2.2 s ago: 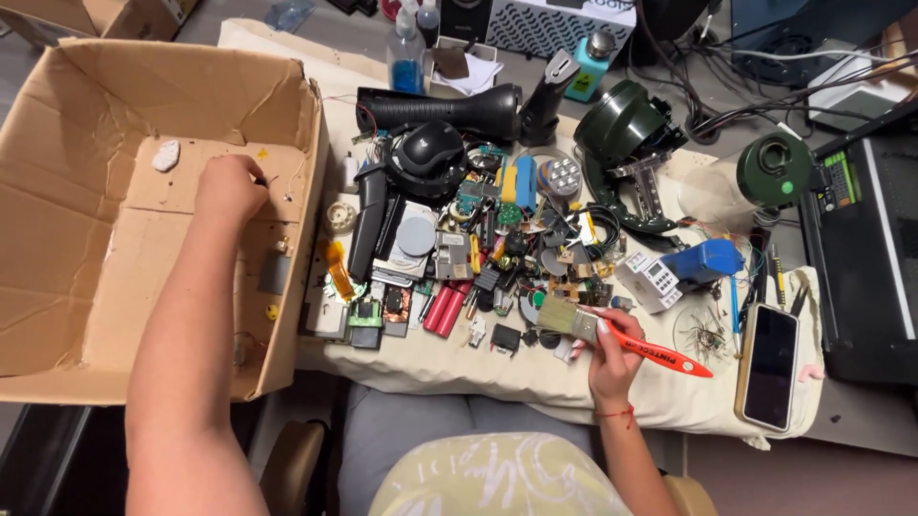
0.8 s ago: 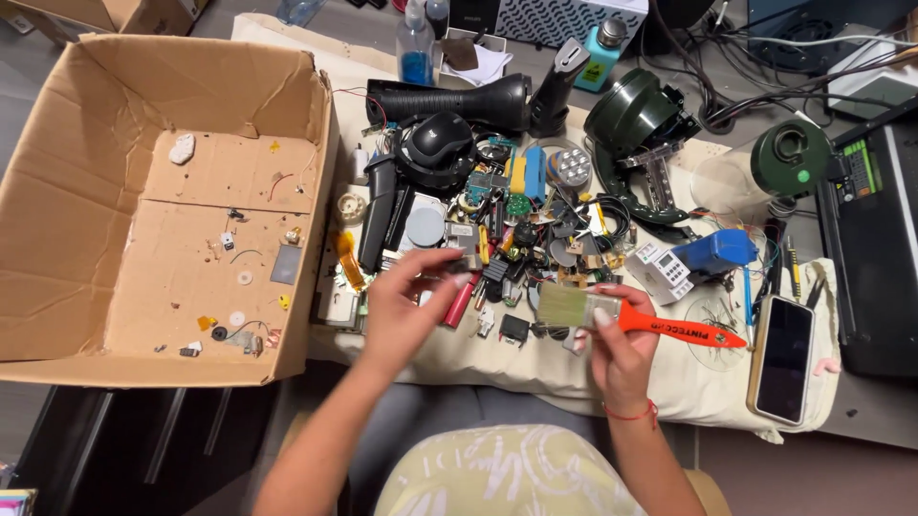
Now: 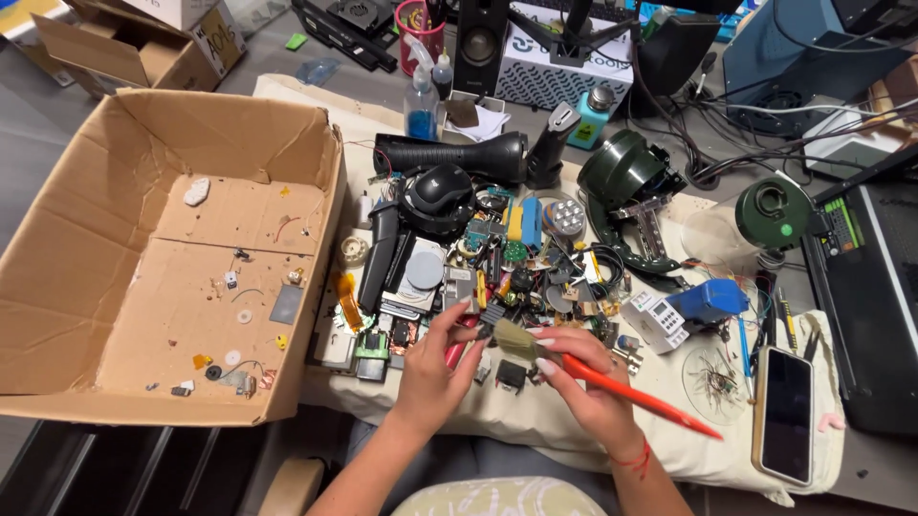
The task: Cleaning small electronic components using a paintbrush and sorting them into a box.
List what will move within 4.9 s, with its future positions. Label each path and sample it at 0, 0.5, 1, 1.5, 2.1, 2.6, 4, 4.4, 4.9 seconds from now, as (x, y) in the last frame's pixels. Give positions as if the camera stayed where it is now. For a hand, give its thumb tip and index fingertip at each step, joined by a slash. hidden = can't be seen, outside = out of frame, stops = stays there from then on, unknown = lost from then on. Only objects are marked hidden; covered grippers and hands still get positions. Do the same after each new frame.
orange-handled paintbrush: (600, 377) (601, 375) (593, 372) (612, 369) (590, 359) (601, 352) (565, 376) (559, 358) (560, 366)
left hand: (482, 345)/(466, 304) (492, 348)/(467, 299) (488, 344)/(465, 300) (481, 338)/(477, 315) (476, 348)/(467, 303) (480, 351)/(456, 305) (475, 336)/(445, 290) (472, 337)/(448, 292) (463, 323)/(467, 305)
right hand: (544, 363)/(544, 348) (547, 362)/(545, 345) (533, 372)/(529, 359) (548, 354)/(554, 336) (528, 339)/(549, 326) (552, 319)/(573, 315) (510, 340)/(529, 328) (512, 321)/(523, 311) (504, 339)/(518, 329)

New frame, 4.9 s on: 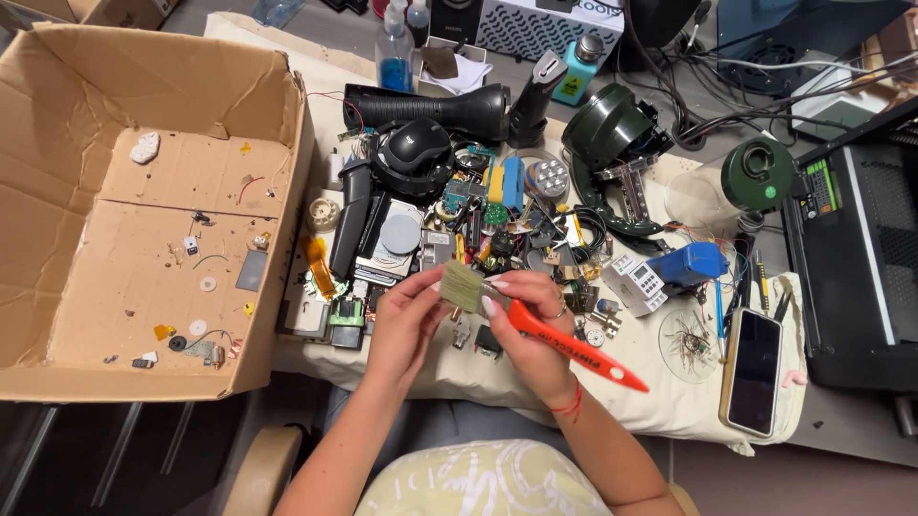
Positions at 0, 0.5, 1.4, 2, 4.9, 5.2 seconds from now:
orange-handled paintbrush: (542, 330) (543, 340) (547, 336) (594, 315) (385, 302) (356, 301)
tiny dark electronic part: hidden hidden (443, 298) (495, 260) hidden hidden
left hand: (443, 286)/(447, 268) (436, 285)/(438, 267) (435, 305)/(433, 284) (479, 287)/(494, 265) (396, 302)/(394, 289) (368, 318)/(363, 297)
right hand: (485, 303)/(500, 293) (481, 315)/(489, 302) (491, 331)/(492, 316) (561, 338)/(570, 314) (509, 462)/(531, 369) (400, 336)/(391, 263)

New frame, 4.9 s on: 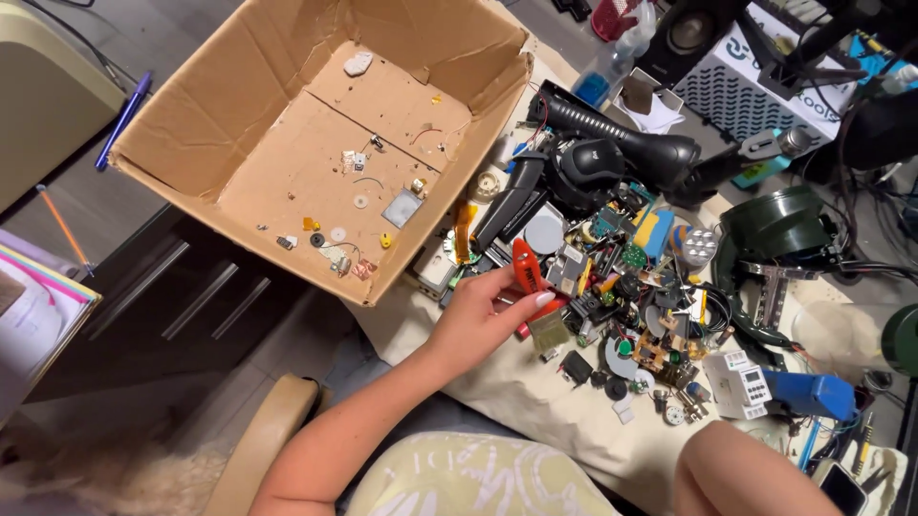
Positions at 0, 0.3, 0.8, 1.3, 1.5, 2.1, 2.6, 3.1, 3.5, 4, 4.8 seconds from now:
orange-handled paintbrush: (535, 294) (544, 285) (720, 317) (750, 393) (792, 395) (728, 372) (714, 377) (736, 387) (729, 392) (675, 381) (674, 399)
flat gray rectangular panel: (402, 209) (402, 209) (402, 209) (403, 191) (425, 144) (585, 296) (593, 299) (587, 312) stops
left hand: (548, 299)/(547, 286) (546, 306)/(553, 285) (407, 189)/(404, 171) (387, 207)/(383, 196) (430, 163)/(416, 162) (576, 284)/(598, 287) (588, 298)/(606, 281) (582, 309)/(604, 292) (580, 314)/(601, 293) (560, 289)/(578, 291) (569, 322)/(590, 307)
right hand: (633, 498)/(710, 427) (559, 334)/(595, 268) (669, 347)/(646, 334) (699, 395)/(692, 370) (720, 381)/(725, 362) (674, 341)/(700, 335) (670, 359)/(677, 347) (685, 354)/(698, 343) (683, 355)/(693, 345) (638, 361)/(650, 347) (637, 382)/(639, 370)

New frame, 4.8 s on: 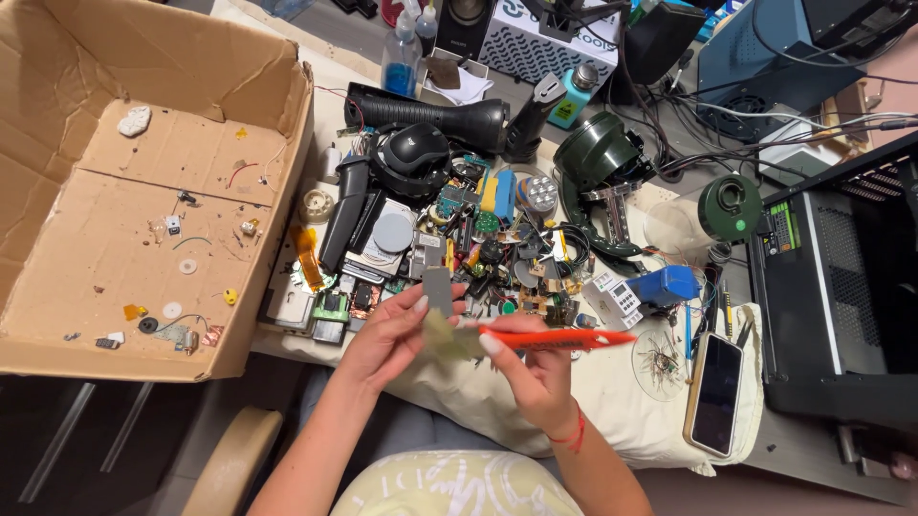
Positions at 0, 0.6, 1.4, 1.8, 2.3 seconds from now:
orange-handled paintbrush: (528, 340) (511, 346) (496, 303) (461, 349) (433, 370)
flat gray rectangular panel: (438, 291) (419, 300) (394, 332) (358, 313) (355, 323)
left hand: (429, 305)/(449, 283) (413, 313)/(429, 285) (382, 338)/(393, 320) (348, 324)/(371, 309) (343, 315)/(366, 303)
right hand: (493, 338)/(492, 326) (474, 351)/(474, 340) (460, 306)/(460, 291) (419, 359)/(420, 342) (393, 365)/(392, 348)

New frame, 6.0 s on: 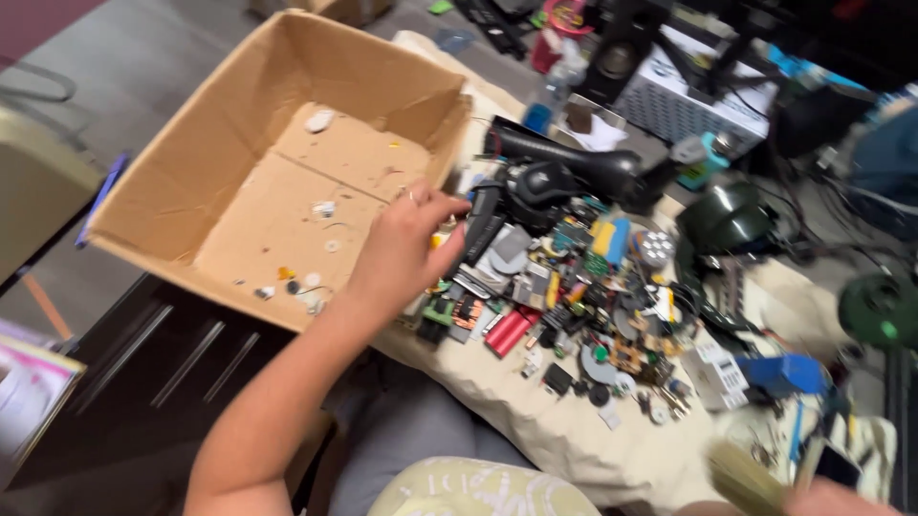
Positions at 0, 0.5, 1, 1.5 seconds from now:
orange-handled paintbrush: (767, 490) (734, 408) (727, 414) (709, 413)
small black component: (465, 216) (597, 340) (613, 339) (614, 332)
left hand: (460, 227)/(469, 209) (578, 347)/(587, 332) (592, 346)/(597, 328) (586, 345)/(592, 316)
right hand: outside/(772, 481) (725, 390)/(687, 355) (678, 376)/(666, 354) (664, 380)/(661, 359)

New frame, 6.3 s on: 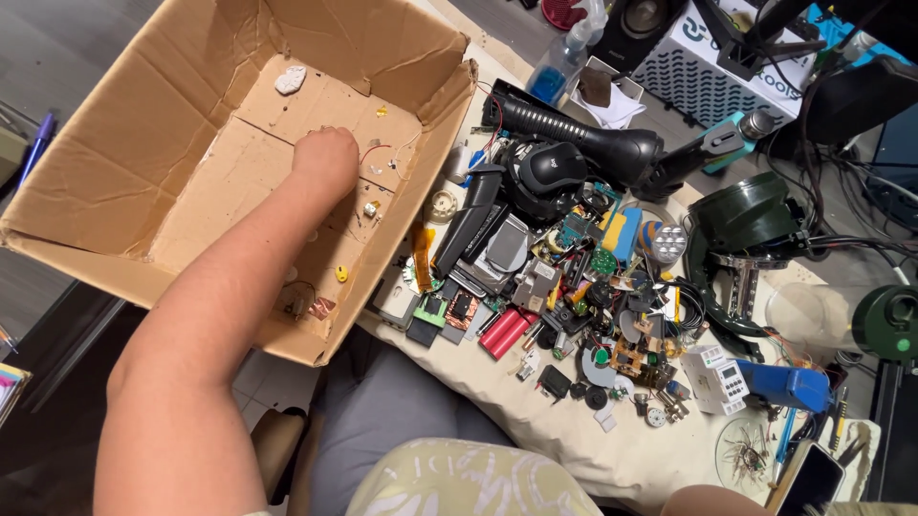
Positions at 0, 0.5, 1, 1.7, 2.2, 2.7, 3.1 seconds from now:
orange-handled paintbrush: hidden hidden outside (740, 463) outside outside outside
left hand: (348, 154)/(337, 151) (360, 141)/(353, 147) (470, 172)/(452, 161) (610, 367)/(620, 356) (708, 412)/(728, 414) (788, 439)/(811, 446) (768, 433)/(848, 440)

